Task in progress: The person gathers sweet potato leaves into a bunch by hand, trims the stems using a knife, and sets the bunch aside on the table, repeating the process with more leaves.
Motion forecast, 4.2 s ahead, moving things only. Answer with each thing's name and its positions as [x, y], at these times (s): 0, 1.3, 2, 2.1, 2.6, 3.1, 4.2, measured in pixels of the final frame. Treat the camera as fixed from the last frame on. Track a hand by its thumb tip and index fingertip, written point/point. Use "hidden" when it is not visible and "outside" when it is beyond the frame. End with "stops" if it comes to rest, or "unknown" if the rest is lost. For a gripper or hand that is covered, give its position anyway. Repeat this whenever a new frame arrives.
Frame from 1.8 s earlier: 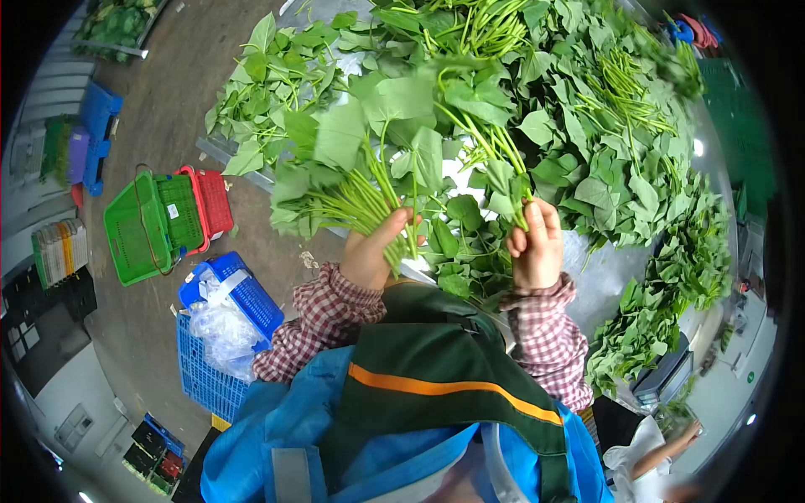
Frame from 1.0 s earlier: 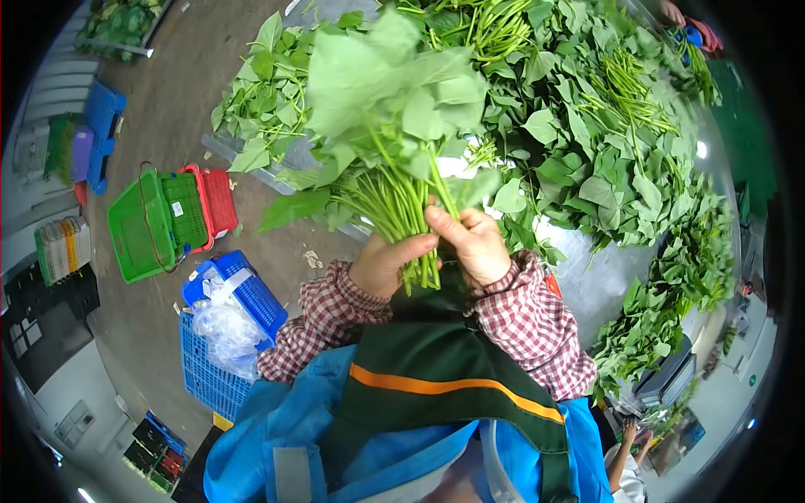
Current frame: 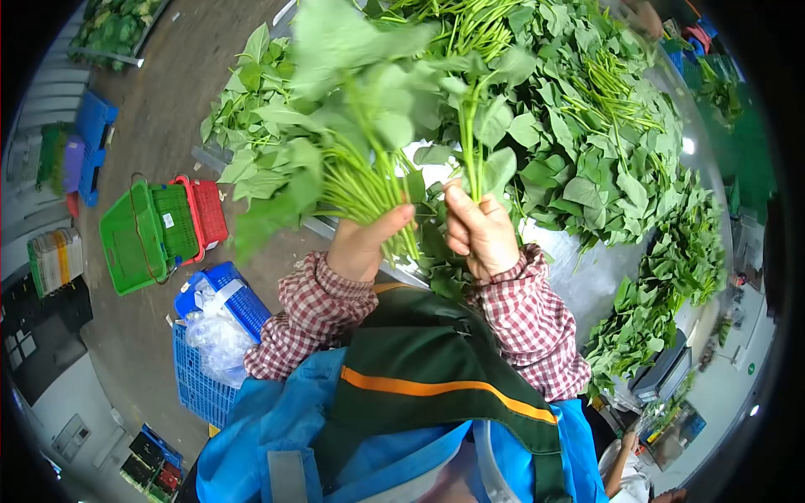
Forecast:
bunch of sweet potato leaves: [352, 157] [452, 139] [523, 198] [539, 226] [379, 161] [375, 184] [399, 171]
left hand: [406, 212]/[405, 189] [487, 221]/[484, 193] [523, 282]/[527, 245] [555, 300]/[558, 256] [423, 248]/[414, 226] [417, 243]/[418, 227] [463, 232]/[460, 210]
right hand: [449, 193]/[442, 184] [496, 212]/[487, 215] [572, 277]/[550, 271] [571, 265]/[552, 267] [572, 217]/[558, 224] [452, 275]/[456, 254] [496, 232]/[488, 216]

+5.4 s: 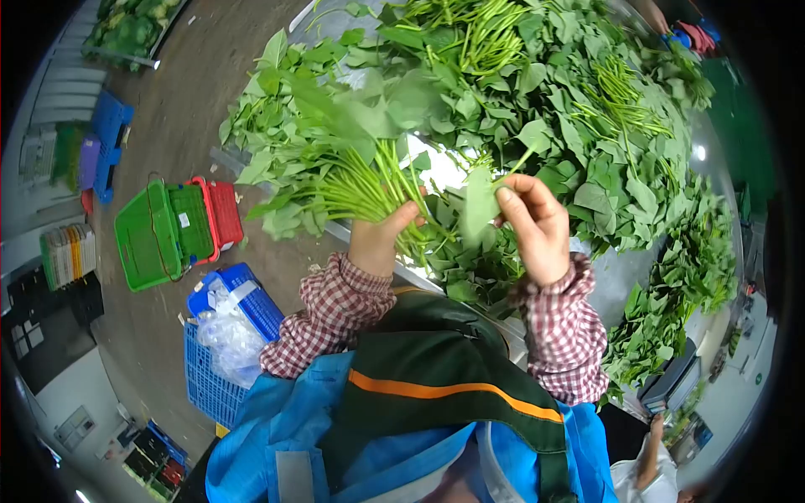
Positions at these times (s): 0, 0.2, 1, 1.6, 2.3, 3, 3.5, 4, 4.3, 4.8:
bunch of sweet potato leaves: [352, 163] [363, 164] [351, 141] [329, 124] [618, 339] [691, 293] [700, 277] stops
red-handled knife: [552, 293] [552, 293] [552, 293] [552, 293] [552, 293] [552, 293] [552, 293] [552, 293] [552, 293] [509, 244]
pile of loose leaf scraps: [270, 101] [270, 101] [270, 101] [270, 101] [270, 101] [270, 101] [270, 101] [270, 101] [270, 101] [316, 109]
left hand: [416, 207]/[409, 179] [404, 202]/[409, 181] [432, 202]/[422, 164] [424, 173]/[427, 150] [618, 356]/[635, 349] [646, 328]/[670, 318] [648, 307]/[656, 298] [607, 312]/[612, 304] [546, 314]/[553, 299] [342, 195]/[349, 158]
right hand: [502, 197]/[494, 184] [450, 237]/[451, 213] [515, 222]/[514, 200] [527, 245]/[525, 227] [631, 359]/[639, 346] [700, 352]/[715, 346] [690, 308]/[705, 314] [711, 302]/[717, 294] [634, 296]/[631, 282] [525, 271]/[527, 238]

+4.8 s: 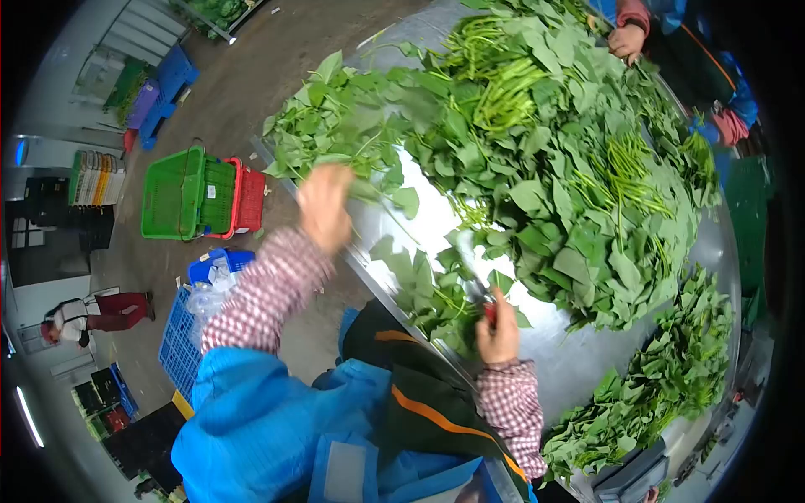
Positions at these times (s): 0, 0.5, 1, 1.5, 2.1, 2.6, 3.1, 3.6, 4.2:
red-handled knife: [482, 292] [421, 240] [501, 316] [469, 265] [475, 306] [475, 306] [475, 306] [475, 306] hidden
pile of loose leaf scraps: [333, 126] [347, 136] [329, 120] hidden hidden hidden hidden hidden hidden
large bundle of sweet potato leaves: hidden hidden hidden [609, 214] [609, 214] [609, 214] [618, 226] [676, 266] [701, 354]
left hand: [340, 204]/[352, 174] [338, 192]/[346, 178] [339, 142]/[345, 126] [315, 85]/[317, 65] [373, 152]/[379, 136] [382, 215]/[391, 204] [430, 217]/[441, 208] [593, 285]/[604, 213] [668, 404]/[721, 354]
right hand: [490, 320]/[497, 289] [423, 266]/[422, 232] [486, 337]/[498, 315] [469, 289]/[473, 262] [612, 194]/[641, 150] [616, 214]/[638, 160] [630, 244]/[648, 169] [678, 279]/[721, 234] [681, 369]/[716, 362]

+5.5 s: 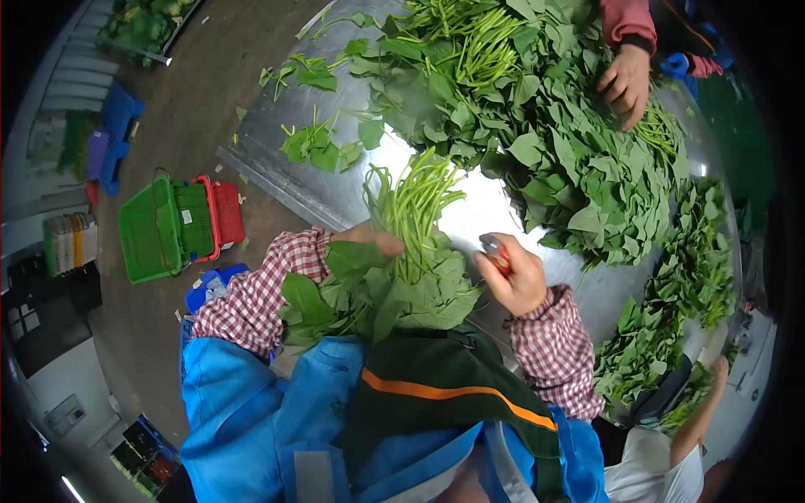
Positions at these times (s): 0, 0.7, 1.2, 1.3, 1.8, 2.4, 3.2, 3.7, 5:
red-handled knife: [496, 255] [512, 249] [502, 251] [502, 252] [539, 296] [513, 299] [460, 303] stops
large bundle of sweet potato leaves: [396, 258] [375, 259] [318, 192] [323, 185] [328, 146] [327, 127] [288, 112] stops
small bunch of sweet potato leaves: hidden hidden hidden hidden hidden hidden [266, 138] [342, 156] [270, 202]
left hand: [387, 249]/[428, 231] [398, 268]/[410, 243] [379, 253]/[389, 212] [383, 244]/[400, 206] [405, 219]/[424, 200] [319, 177]/[305, 181] [276, 169]/[262, 146] [360, 196]/[354, 164] [286, 214]/[283, 204]
right hand: [480, 259]/[489, 236] [501, 255]/[505, 226] [501, 275]/[509, 246] [488, 264]/[503, 225] [534, 316]/[545, 302] [375, 151]/[390, 153] [339, 158]/[341, 151] [479, 182]/[473, 170] [358, 151]/[367, 147]

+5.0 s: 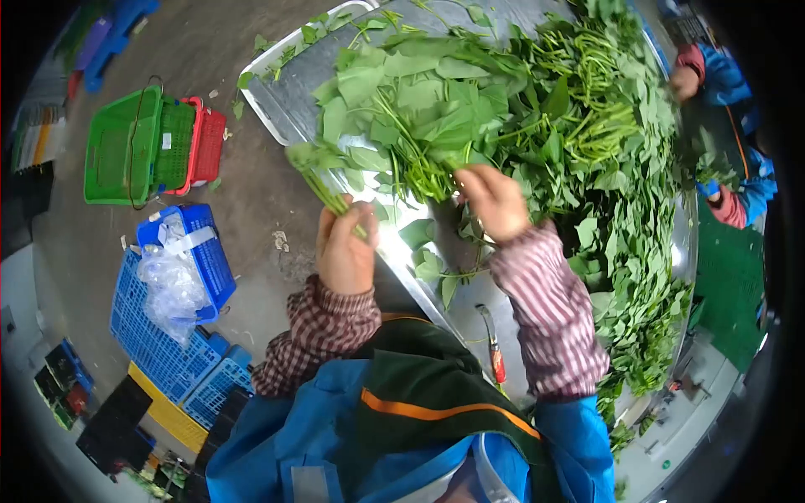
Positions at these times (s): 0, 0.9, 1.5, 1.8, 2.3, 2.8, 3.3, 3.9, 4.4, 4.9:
small bunch of sweet potato leaves: [330, 186] [429, 184] [387, 162] [342, 143] [389, 143] [355, 148] [387, 145] [399, 153] [362, 138] [344, 146]
left hand: [348, 211]/[346, 196] [448, 227]/[454, 211] [434, 212]/[437, 201] [389, 198]/[399, 172] [430, 189]/[438, 184] [396, 194]/[403, 184] [406, 199]/[425, 195] [413, 204]/[424, 206] [362, 161]/[387, 163] [385, 180]/[398, 166]
right hand: [462, 174]/[462, 169] [477, 249]/[461, 250] [473, 283]/[467, 273] [481, 191]/[491, 181] [458, 234]/[457, 213] [465, 190]/[464, 182] [455, 211]/[452, 203] [439, 199]/[433, 197] [467, 238]/[471, 229] [514, 185]/[499, 186]

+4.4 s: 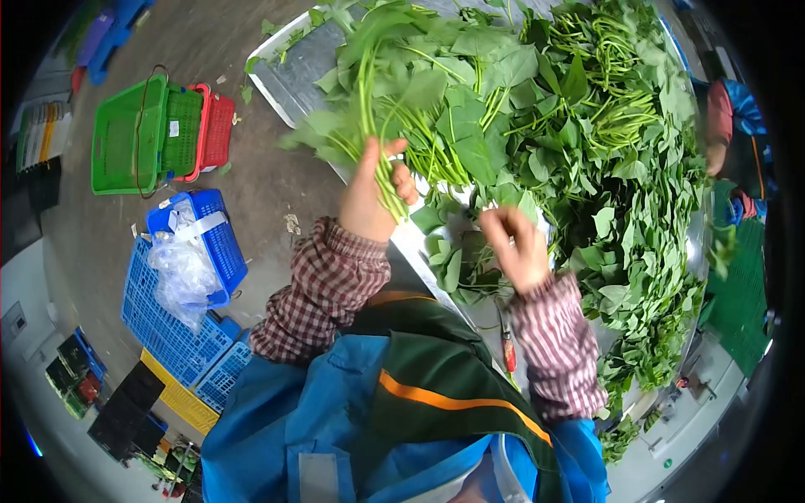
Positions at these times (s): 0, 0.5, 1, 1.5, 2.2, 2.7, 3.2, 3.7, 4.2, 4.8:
small bunch of sweet potato leaves: [371, 119] [351, 128] [392, 135] [360, 123] [371, 130] [410, 164] [354, 118] [331, 127] [451, 150] [419, 145]
left hand: [371, 143]/[398, 145] [395, 163]/[409, 148] [427, 179]/[432, 173] [395, 171]/[397, 163] [449, 186]/[446, 184] [451, 234]/[441, 203] [391, 168]/[391, 151] [382, 171]/[377, 149] [500, 224]/[490, 207] [467, 194]/[456, 183]
right hand: [481, 225]/[486, 215] [531, 170]/[515, 170] [447, 216]/[445, 208] [497, 154]/[501, 142] [507, 204]/[507, 182] [530, 206]/[524, 194] [498, 300]/[499, 281] [557, 196]/[544, 187] [516, 262]/[525, 246] [492, 312]/[486, 300]

